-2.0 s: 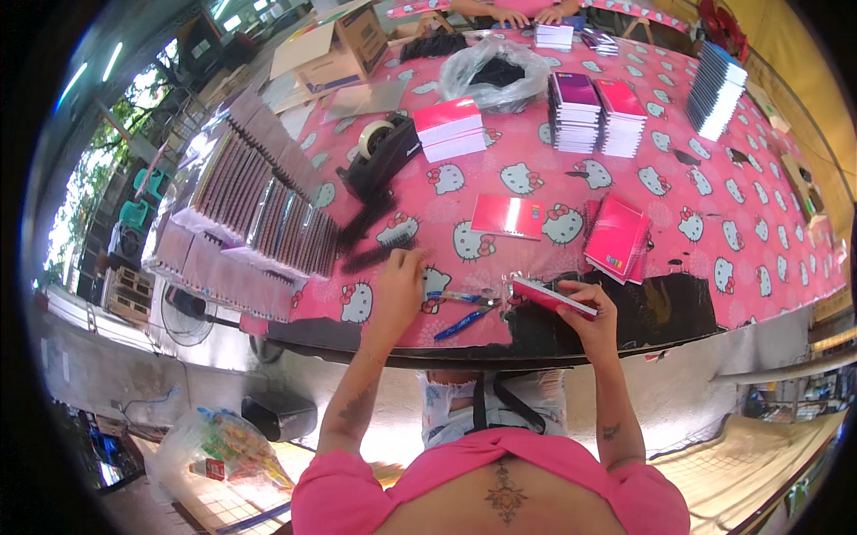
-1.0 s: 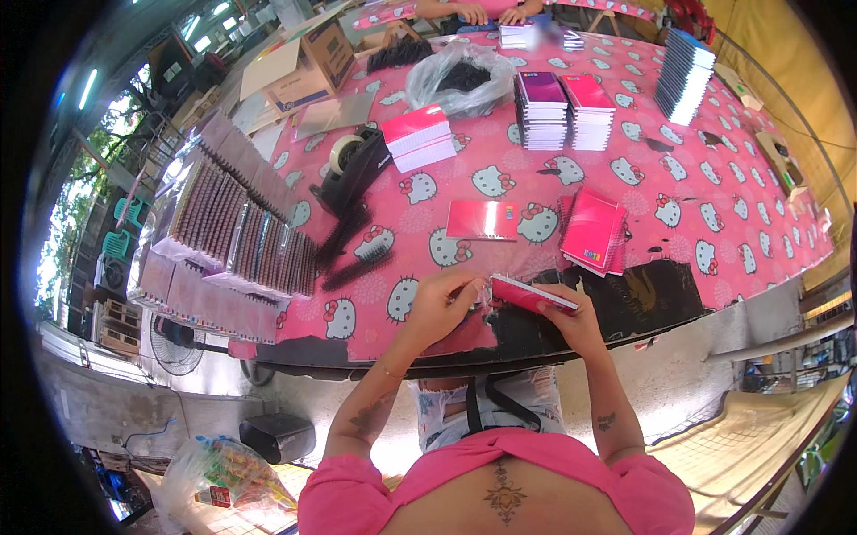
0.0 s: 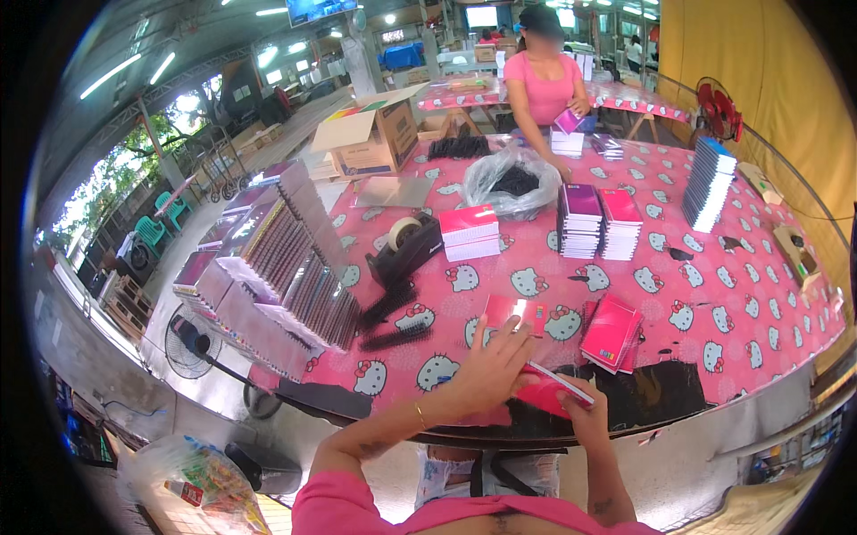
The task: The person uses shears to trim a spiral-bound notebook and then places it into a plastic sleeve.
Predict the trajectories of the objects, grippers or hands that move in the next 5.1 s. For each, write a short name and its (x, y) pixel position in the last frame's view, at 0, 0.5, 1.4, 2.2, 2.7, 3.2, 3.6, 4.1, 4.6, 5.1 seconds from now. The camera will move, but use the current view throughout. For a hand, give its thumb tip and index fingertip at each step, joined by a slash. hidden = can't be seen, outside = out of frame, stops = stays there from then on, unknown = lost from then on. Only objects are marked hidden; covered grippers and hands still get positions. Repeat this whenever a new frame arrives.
pink notebook: (550, 391) (558, 393) (561, 399) (541, 392) (533, 398) (549, 408) (554, 409) (559, 409) (558, 408) (551, 396)
black spiral coil: hidden hidden hidden (521, 372) (496, 367) (498, 364) (503, 371) (500, 373) (505, 371) (548, 388)
left hand: (532, 382)/(535, 353) (538, 395)/(541, 356) (546, 422)/(538, 371) (549, 438)/(548, 395) (546, 441)/(540, 391) (552, 437)/(549, 383) (555, 411)/(560, 396) (556, 411)/(559, 399) (558, 413)/(562, 397) (533, 404)/(537, 381)
right hand: (556, 397)/(556, 381) (564, 398)/(566, 380) (551, 401)/(552, 383) (550, 404)/(548, 388) (540, 410)/(539, 390) (540, 414)/(539, 394) (539, 414)/(541, 400) (574, 407)/(570, 402) (573, 413)/(571, 409) (569, 414)/(570, 393)

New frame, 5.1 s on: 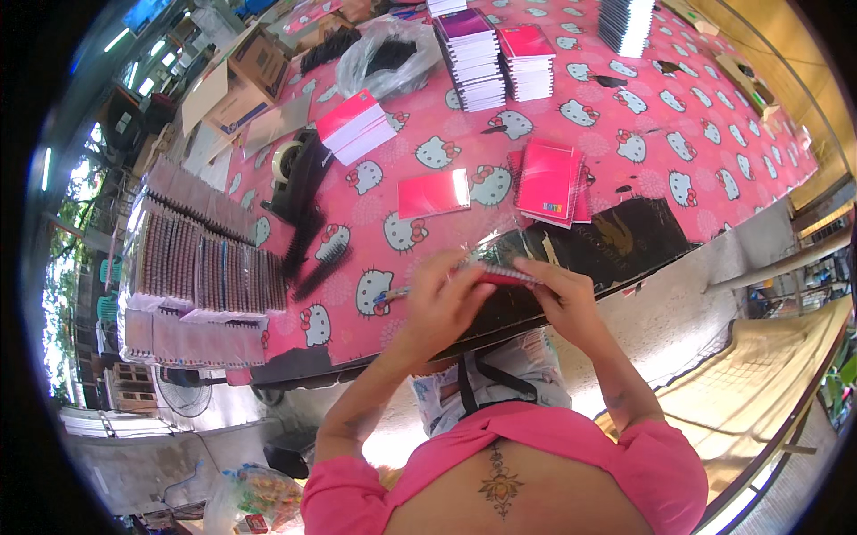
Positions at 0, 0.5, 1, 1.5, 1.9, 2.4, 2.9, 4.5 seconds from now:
pink notebook: (501, 277) (513, 262) (512, 261) (512, 260) (513, 260) (508, 263) (508, 262) (560, 168)
blue-handled cutting pliers: (396, 294) (435, 281) (459, 284) (457, 283) (450, 257) (379, 275) stops
left hand: (484, 292)/(476, 266) (426, 268)/(433, 264) (456, 269)/(464, 280) (456, 269)/(464, 283) (461, 280)/(453, 269) (456, 226)/(466, 207) (388, 80)/(372, 53) (444, 216)/(437, 179)
right hand: (531, 292)/(523, 267) (524, 311)/(512, 290) (527, 311)/(512, 289) (526, 311)/(513, 290) (528, 310)/(514, 288) (525, 311)/(513, 289) (524, 307)/(513, 286) (556, 221)/(571, 181)

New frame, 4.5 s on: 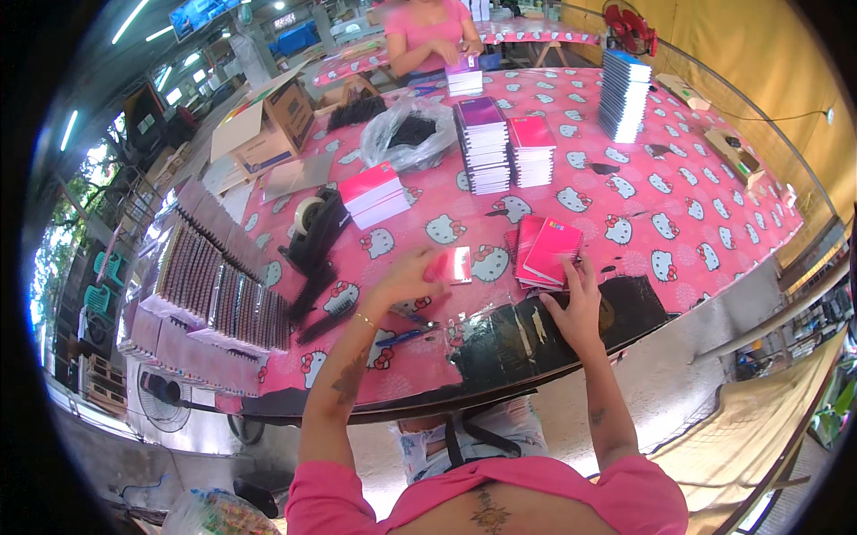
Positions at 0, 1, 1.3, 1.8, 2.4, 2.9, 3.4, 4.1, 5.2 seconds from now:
pink notebook: (449, 265) (505, 340) (506, 335) (496, 335) (490, 332) (494, 334) (494, 338) (492, 349) (497, 348)
black spiral coil: hidden hidden hidden (341, 297) (425, 330) (437, 332) (455, 325) hidden hidden
left hand: (447, 287)/(444, 253) (376, 312)/(359, 288) (352, 294)/(343, 283) (346, 296)/(334, 295) (430, 334)/(426, 321) (444, 333)/(444, 323) (451, 332)/(451, 320) (480, 342)/(448, 295) (501, 367)/(484, 324)
right hand: (547, 297)/(562, 262) (514, 343)/(525, 321) (513, 341)/(527, 326) (507, 337)/(515, 321) (503, 338)/(501, 324) (506, 339)/(501, 325) (506, 343)/(502, 331) (496, 347)/(494, 328) (498, 355)/(491, 340)

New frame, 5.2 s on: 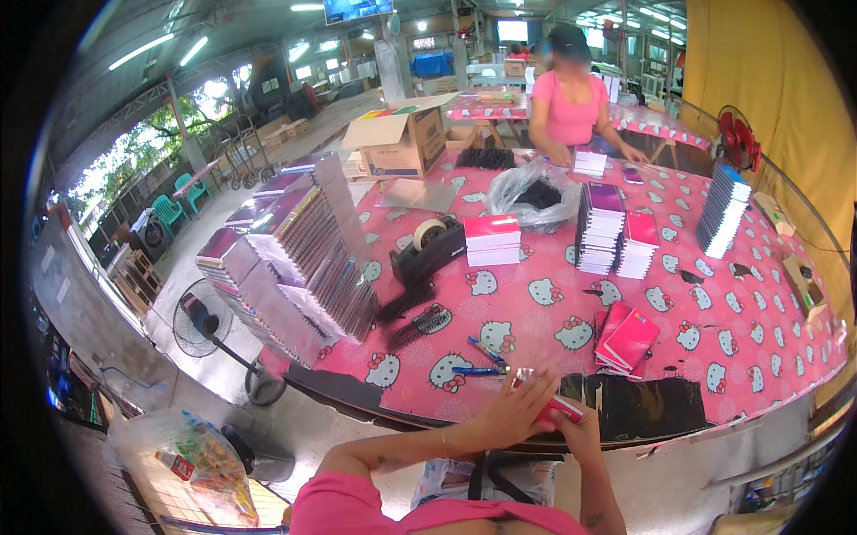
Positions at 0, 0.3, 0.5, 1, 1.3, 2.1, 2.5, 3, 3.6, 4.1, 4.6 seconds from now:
pink notebook: (554, 408) (560, 401) (559, 405) (556, 408) (557, 406) (556, 407) (558, 408) (557, 405) (567, 389) stops
blue-handled cutting pliers: (487, 362) (487, 362) (487, 362) (487, 362) (487, 362) (487, 362) (487, 362) (487, 362) (501, 355) (525, 392) (520, 391)
black spiral coil: hidden hidden hidden hidden (526, 377) (549, 397) (561, 407) (559, 402) (543, 385) stops
left hand: (553, 424)/(554, 382) (558, 429)/(557, 383) (559, 431)/(560, 385) (553, 445)/(557, 399) (552, 426)/(558, 390) (559, 410)/(561, 398) (559, 414)/(560, 400) (549, 409)/(560, 395) (499, 365)/(497, 361) (521, 375)/(521, 393) (518, 378)/(516, 394)
right hand: (552, 414)/(551, 400) (553, 409)/(552, 394) (550, 412)/(549, 399) (551, 412)/(550, 401) (546, 413)/(546, 401) (544, 415)/(548, 401) (571, 412)/(568, 406) (564, 410)/(568, 395) (556, 429)/(556, 411) stops

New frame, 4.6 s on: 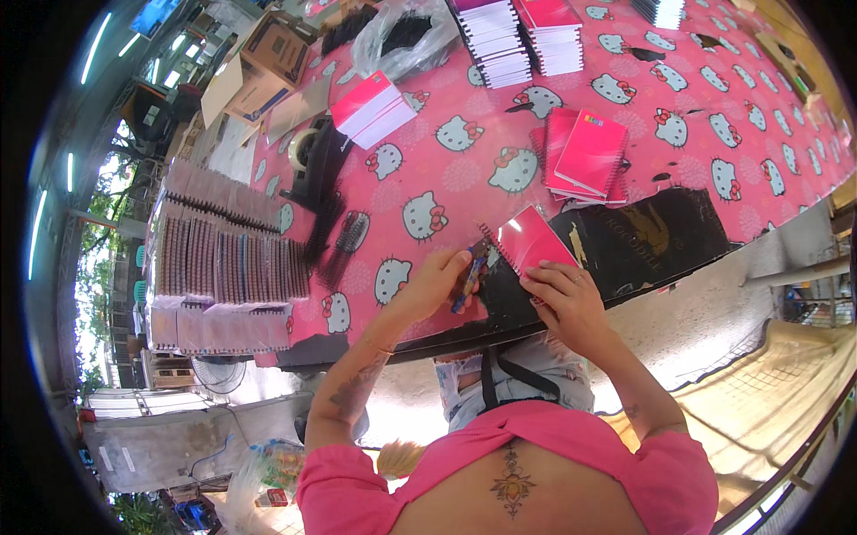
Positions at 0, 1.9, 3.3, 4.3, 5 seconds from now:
pink notebook: (534, 247) (586, 154) stops
pink notebook: (362, 99) (362, 99) (362, 99) (375, 108) (395, 135)
stack of unbound pink notebooks: (372, 112) (372, 112) (372, 112) (376, 124) (389, 161)
blue-handled cutting pliers: (470, 277) (421, 255) stops
left hand: (470, 254)/(479, 270) (401, 66)/(391, 41) (423, 156)/(417, 148) (388, 141)/(363, 138) (393, 168)/(369, 148)

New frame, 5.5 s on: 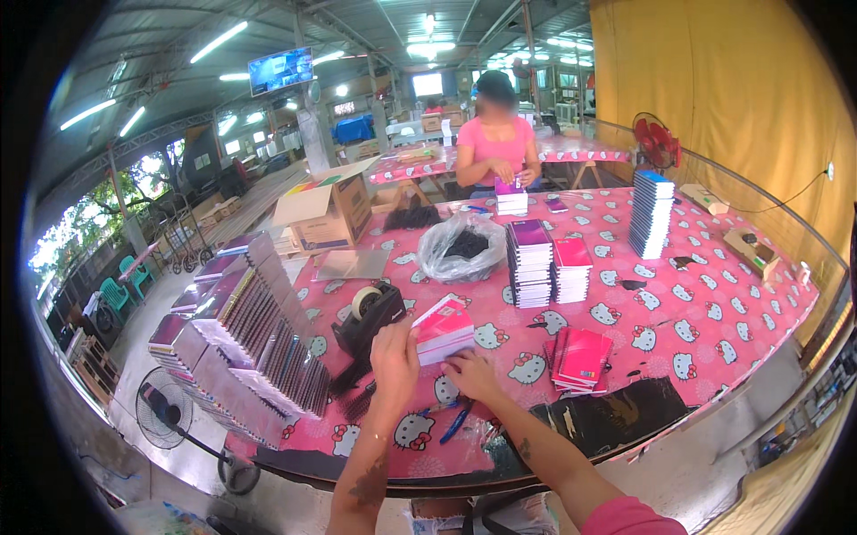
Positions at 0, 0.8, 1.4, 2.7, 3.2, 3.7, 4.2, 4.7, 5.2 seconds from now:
pink notebook: (439, 317) (519, 419) (509, 401) (483, 451) (485, 447) (491, 444) (517, 499) (474, 443) (478, 445)
black spiral coil: hidden hidden hidden (446, 451) (448, 447) (430, 451) (414, 454) (406, 445) (421, 442)
left hand: (417, 331)/(416, 324) (477, 423)/(468, 398) (377, 404)/(364, 383) (449, 454)/(442, 424) (471, 455)/(472, 435) (445, 450)/(439, 431) (426, 448)/(431, 440) (408, 442)/(411, 431) (426, 446)/(425, 435)
right hand: (445, 371)/(448, 356) (531, 425)/(533, 406) (522, 415)/(523, 400) (500, 455)/(495, 442) (497, 454)/(492, 443) (506, 451)/(504, 437) (590, 487)/(576, 488) (497, 445)/(494, 433) (491, 452)/(486, 439)

